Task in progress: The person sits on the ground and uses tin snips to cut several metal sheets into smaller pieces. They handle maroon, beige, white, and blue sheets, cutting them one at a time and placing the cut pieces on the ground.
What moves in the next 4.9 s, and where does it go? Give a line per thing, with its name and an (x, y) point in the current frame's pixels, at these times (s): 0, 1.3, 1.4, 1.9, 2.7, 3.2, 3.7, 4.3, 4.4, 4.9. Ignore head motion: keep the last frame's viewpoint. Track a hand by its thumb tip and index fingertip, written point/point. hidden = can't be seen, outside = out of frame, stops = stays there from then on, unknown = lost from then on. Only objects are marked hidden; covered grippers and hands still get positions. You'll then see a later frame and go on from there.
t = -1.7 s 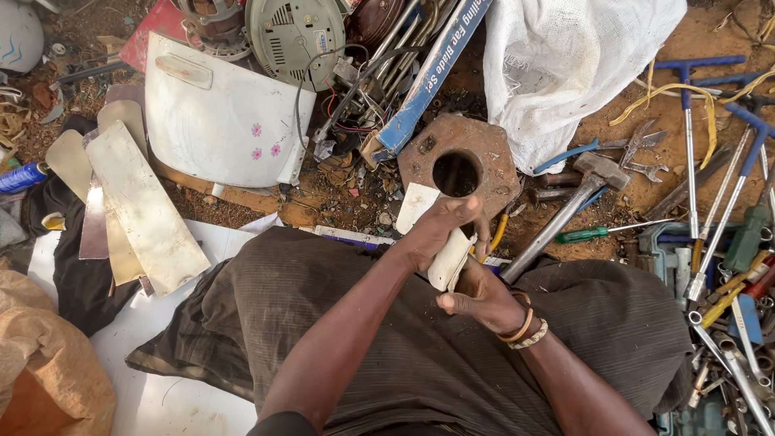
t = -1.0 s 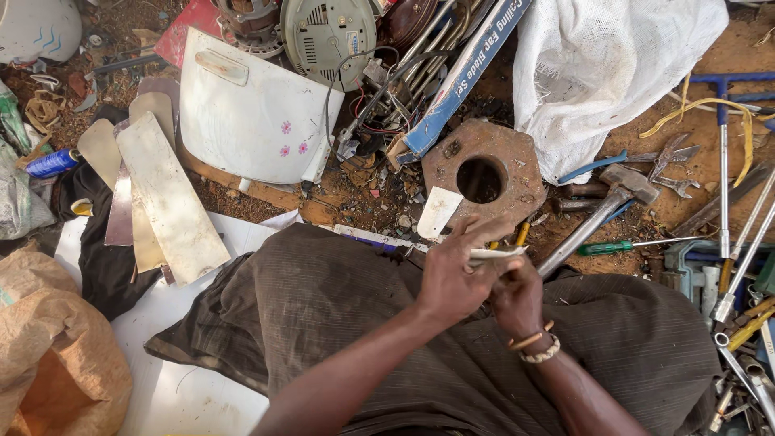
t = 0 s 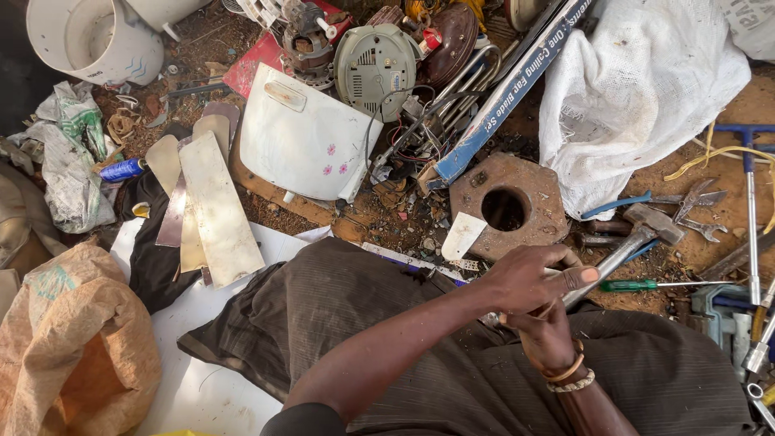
white metal blade end: (553, 274) (541, 262) (541, 261) (318, 288) hidden hidden hidden hidden hidden hidden
small white metal offcuts: (463, 236) (463, 236) (463, 236) (463, 236) (471, 230) (444, 336) hidden hidden hidden hidden
left hand: (585, 281)/(573, 268) (475, 214)/(469, 216) (476, 214)/(458, 196) (334, 286)/(343, 284) (453, 231)/(423, 217) (441, 319)/(445, 311) outside (342, 426)/(326, 385) (349, 428)/(339, 399) (401, 319)/(398, 301)
right hand: (512, 317)/(517, 286) (533, 279)/(529, 263) (537, 275)/(532, 262) (500, 290)/(498, 271) (524, 278)/(523, 268) (525, 270)/(526, 264) (540, 270)/(543, 269) (517, 274)/(517, 270) (516, 280)/(516, 275) (516, 286)/(525, 269)

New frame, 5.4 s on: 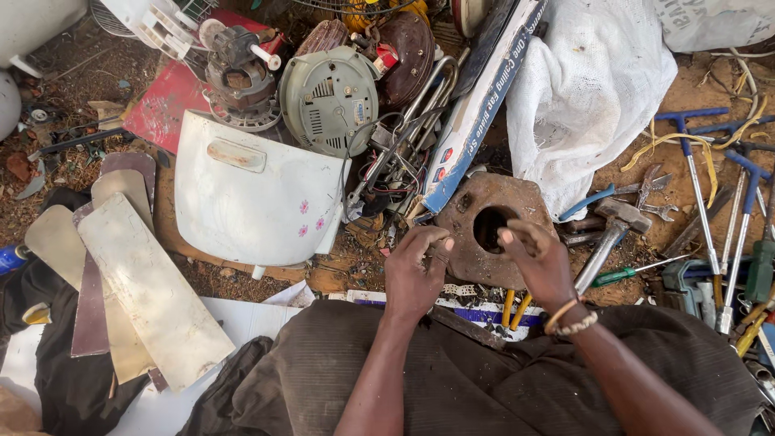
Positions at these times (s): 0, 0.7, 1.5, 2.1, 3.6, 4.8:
blue metal fan blade: hidden hidden (534, 190) (433, 223) (514, 213) (514, 213)
blue metal fan blade: hidden hidden hidden hidden (449, 356) (521, 295)
left hand: (449, 242)/(445, 233) (450, 235)/(451, 231) (470, 249)/(444, 205) (426, 219)/(431, 219) (424, 279)/(489, 334) (576, 301)/(528, 245)
right hand: (506, 238)/(510, 224) (483, 101)/(476, 82) (590, 151)/(568, 139) (478, 91)/(487, 80) (481, 312)/(477, 300) (509, 289)/(483, 272)

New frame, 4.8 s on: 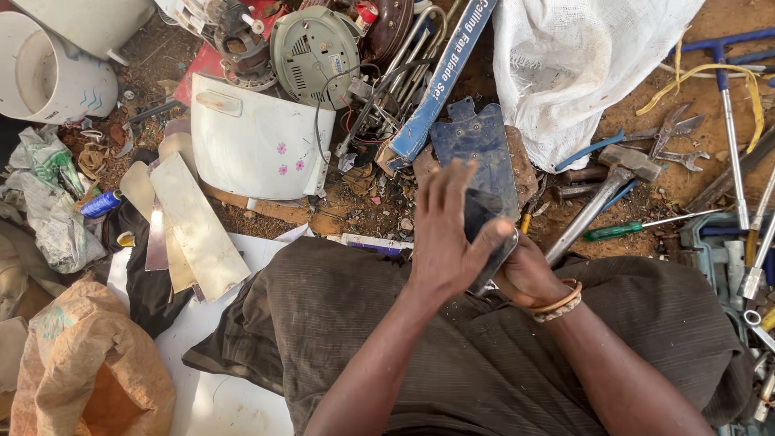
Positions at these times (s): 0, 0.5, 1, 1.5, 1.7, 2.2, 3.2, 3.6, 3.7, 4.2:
blue metal fan blade: (487, 239) (455, 197) (507, 232) (488, 216) (475, 225) (463, 258) (475, 245) (488, 233) (495, 227) (488, 237)
large blue metal offcut: hidden hidden (441, 210) (380, 222) (382, 216) stops
left hand: (507, 231)/(469, 179) (410, 186)/(396, 178) (414, 203)/(417, 205) (381, 204)/(369, 193) (458, 236)/(447, 221) (419, 223)/(455, 226) (444, 220)/(454, 228) (466, 226)/(458, 218) (462, 217)/(468, 226) (403, 195)/(380, 188)
right hand: (492, 238)/(474, 224) (504, 254)/(507, 223) (520, 250)/(518, 214) (500, 236)/(514, 194) (487, 238)/(501, 193) (464, 272)/(470, 241) (497, 252)/(484, 233) (484, 250)/(482, 240) (493, 250)/(484, 237) (493, 242)/(472, 240)

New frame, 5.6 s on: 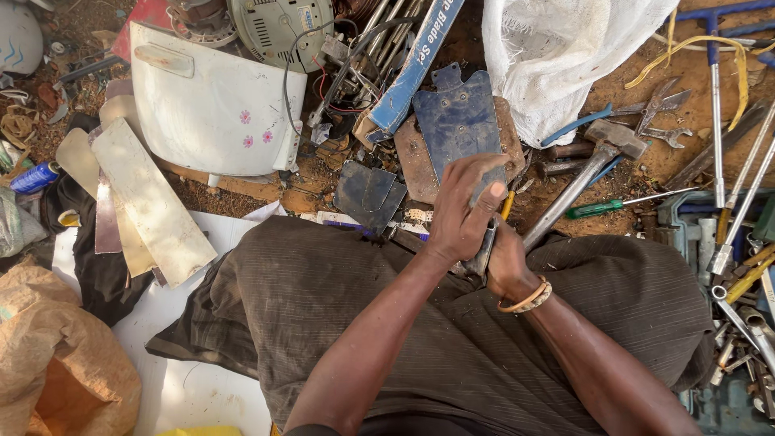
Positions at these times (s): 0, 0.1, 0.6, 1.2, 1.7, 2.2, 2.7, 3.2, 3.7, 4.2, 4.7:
blue metal fan blade: (459, 124) (459, 124) (459, 124) (459, 124) (459, 124) (459, 124) (459, 124) (467, 132) (442, 159) (391, 229) (443, 273)
blue metal fan blade: (487, 224) (495, 236) (508, 222) (524, 205) (480, 214) (439, 223) hidden hidden hidden hidden hidden
left hand: (499, 189)/(496, 172) (513, 201)/(522, 157) (507, 199)/(523, 154) (528, 212)/(518, 187) (426, 212)/(408, 217) (433, 224)/(430, 218) outside (303, 312)/(290, 290) (435, 165)/(428, 151) (337, 143)/(393, 173) (464, 216)/(443, 230)
right hand: (494, 212)/(470, 209) (499, 207)/(474, 205) (499, 202)/(478, 201) (526, 184)/(508, 195) (470, 215)/(484, 248) (439, 235)/(440, 224) (514, 172)/(523, 161) (500, 190)/(487, 166) (536, 177)/(516, 161) (433, 253)/(421, 227) (446, 238)/(436, 227)

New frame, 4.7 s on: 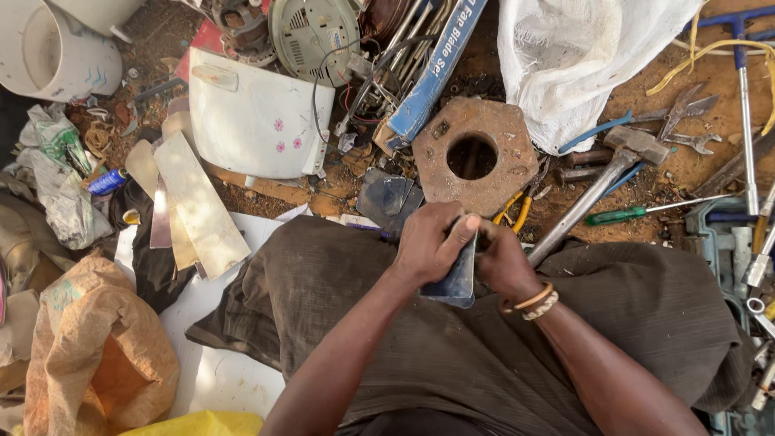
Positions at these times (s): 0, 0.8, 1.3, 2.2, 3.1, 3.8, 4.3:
blue metal fan blade: (454, 269) (492, 211) (447, 220) (469, 207) (511, 209) (465, 231) (473, 223)
large blue metal offcut: hidden hidden hidden hidden (401, 183) (365, 203) (365, 203)
left hand: (475, 214)/(457, 230) (491, 232)/(499, 199) (404, 154)/(413, 153) (421, 157)/(431, 156) (378, 187)/(382, 175) (424, 185)/(465, 190) (453, 169)/(468, 193)
right hand: (463, 240)/(454, 230) (505, 217)/(494, 203) (504, 276)/(488, 230) (519, 246)/(499, 209) (533, 191)/(528, 187) (475, 237)/(471, 209) (471, 236)/(483, 225)

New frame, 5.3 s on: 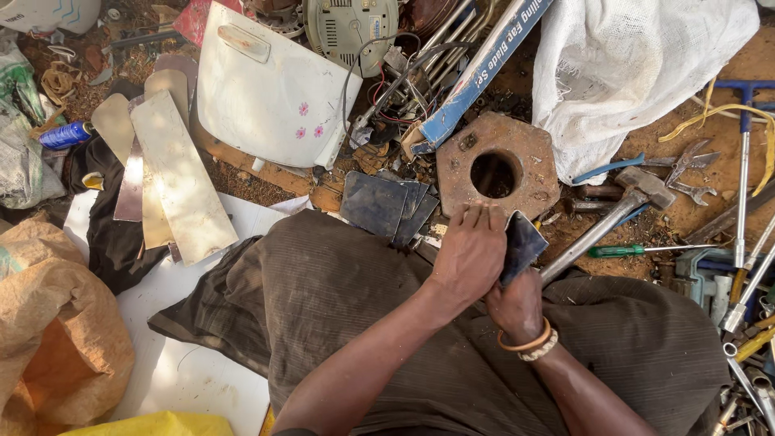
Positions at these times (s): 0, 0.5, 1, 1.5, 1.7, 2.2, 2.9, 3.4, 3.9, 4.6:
blue metal fan blade: (521, 246) (505, 240) (488, 248) (514, 250) (532, 233) (505, 252) (513, 266) (519, 279) (512, 264) (503, 246)
narrow blue metal offcut: hidden hidden hidden (451, 195) (454, 183) (433, 192) stops
left hand: (499, 228)/(494, 205) (481, 237)/(475, 242) (476, 239)/(466, 239) (455, 208)/(444, 201) (460, 194)/(440, 173) (508, 205)/(493, 224) (531, 216)/(536, 192) (552, 239)/(572, 215) (583, 239)/(595, 220) (492, 216)/(496, 238)
right hand: (491, 264)/(489, 255) (492, 254)/(490, 257) (482, 259)/(481, 253) (506, 248)/(496, 246) (527, 245)/(505, 231) (524, 224)/(511, 245) (525, 240)/(510, 236) (524, 245)/(511, 245) (531, 229)/(527, 226) (520, 213)/(507, 228)

